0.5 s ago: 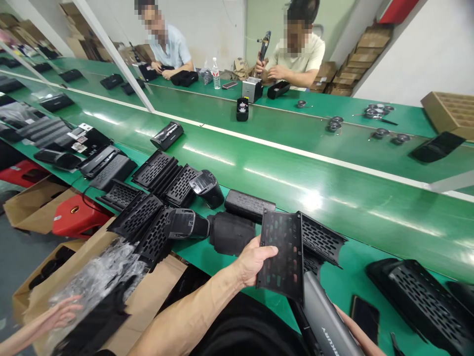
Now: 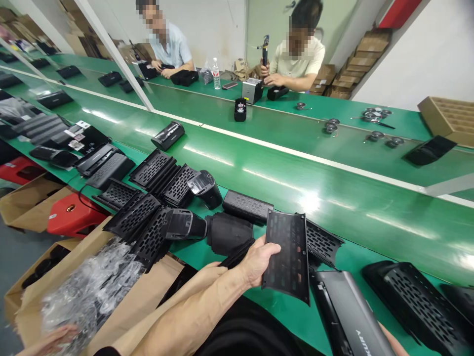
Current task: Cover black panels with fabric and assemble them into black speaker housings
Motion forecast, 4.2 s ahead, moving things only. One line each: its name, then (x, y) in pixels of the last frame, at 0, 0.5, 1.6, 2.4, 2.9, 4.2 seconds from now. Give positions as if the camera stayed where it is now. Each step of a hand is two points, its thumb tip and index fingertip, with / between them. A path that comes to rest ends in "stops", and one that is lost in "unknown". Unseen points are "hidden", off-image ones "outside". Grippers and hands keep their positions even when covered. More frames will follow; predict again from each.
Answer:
black Merkury speaker housing: hidden (351, 279) (315, 264) (357, 248) (367, 260) (333, 299)
fabric-lined black perforated panel: (287, 254) (298, 255) hidden hidden hidden (331, 296)
left hand: (284, 248)/(283, 241) (279, 230)/(307, 234) (284, 233)/(295, 219) (306, 229)/(289, 181) (311, 246)/(300, 201) (307, 243)/(296, 243)

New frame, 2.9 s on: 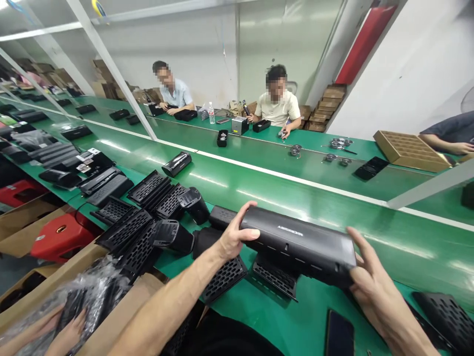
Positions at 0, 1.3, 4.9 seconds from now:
black Merkury speaker housing: (298, 244) (292, 293) hidden
black perforated panel: (275, 278) hidden (304, 299)
left hand: (259, 235)/(258, 206) (268, 242)/(265, 247) (272, 249)/(285, 272)

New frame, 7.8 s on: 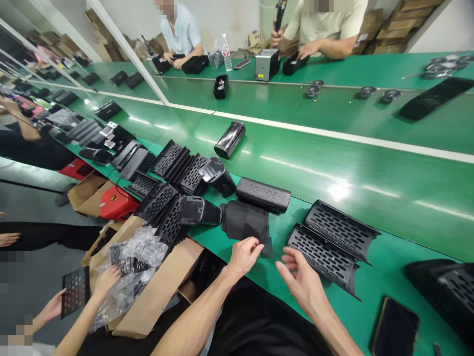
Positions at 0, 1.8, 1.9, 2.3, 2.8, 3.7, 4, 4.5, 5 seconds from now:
black perforated panel: (323, 257) (323, 257) (323, 257) (332, 269) stops
black fabric sheet: (247, 223) (327, 256) (329, 257) (340, 272) stops
left hand: (262, 245)/(260, 250) (303, 230)/(293, 236) (305, 230)/(296, 233) (306, 233)/(300, 239) (310, 241)/(310, 239) (310, 238)/(307, 240) (309, 239)/(308, 240) (313, 240)/(306, 238) (308, 236)/(303, 237)
right hand: (278, 261)/(282, 252) (353, 261)/(358, 271) (362, 263)/(368, 276) (376, 272)/(371, 264) (360, 264)/(373, 269) (363, 262)/(371, 268) (357, 261)/(369, 268) (363, 262)/(368, 267) (362, 259)/(366, 264)

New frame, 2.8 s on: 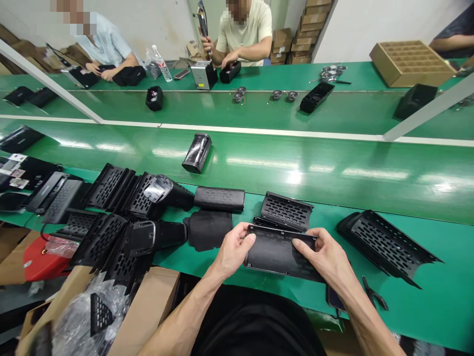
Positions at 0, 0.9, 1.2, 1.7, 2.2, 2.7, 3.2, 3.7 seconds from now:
left hand: (255, 234)/(257, 231) (255, 231)/(256, 232) (254, 232)/(257, 232) (257, 231)/(255, 231) (253, 229)/(253, 230) (247, 232)/(251, 224) (248, 232)/(252, 219) (249, 229)/(252, 220)
right hand: (296, 239)/(307, 239) (295, 237)/(304, 239) (292, 238)/(303, 240) (294, 237)/(301, 239) (293, 236)/(299, 238) (312, 243)/(308, 232) stops

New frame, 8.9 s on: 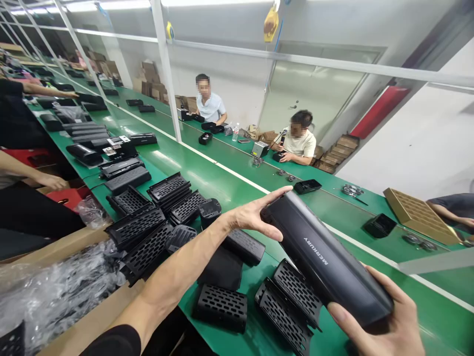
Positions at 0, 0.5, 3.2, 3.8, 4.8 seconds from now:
black Merkury speaker housing: (326, 259) (329, 256) (333, 274) (325, 264) (329, 287)
left hand: (282, 241)/(289, 186) (287, 240)/(290, 186) (287, 253)/(286, 203) unknown
right hand: (336, 292)/(368, 270) (350, 295)/(374, 260) (353, 303)/(366, 268) (372, 310)/(385, 267) (360, 324)/(378, 283)

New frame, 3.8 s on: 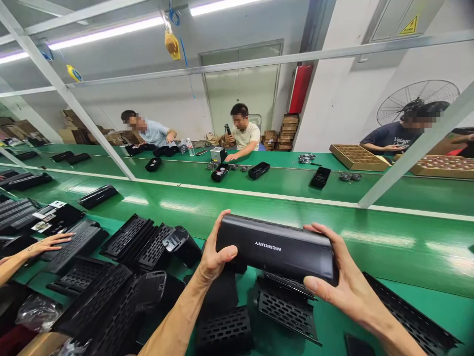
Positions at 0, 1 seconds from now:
black Merkury speaker housing: (276, 249) (286, 269)
right hand: (314, 275)/(319, 226) (318, 291)/(325, 241)

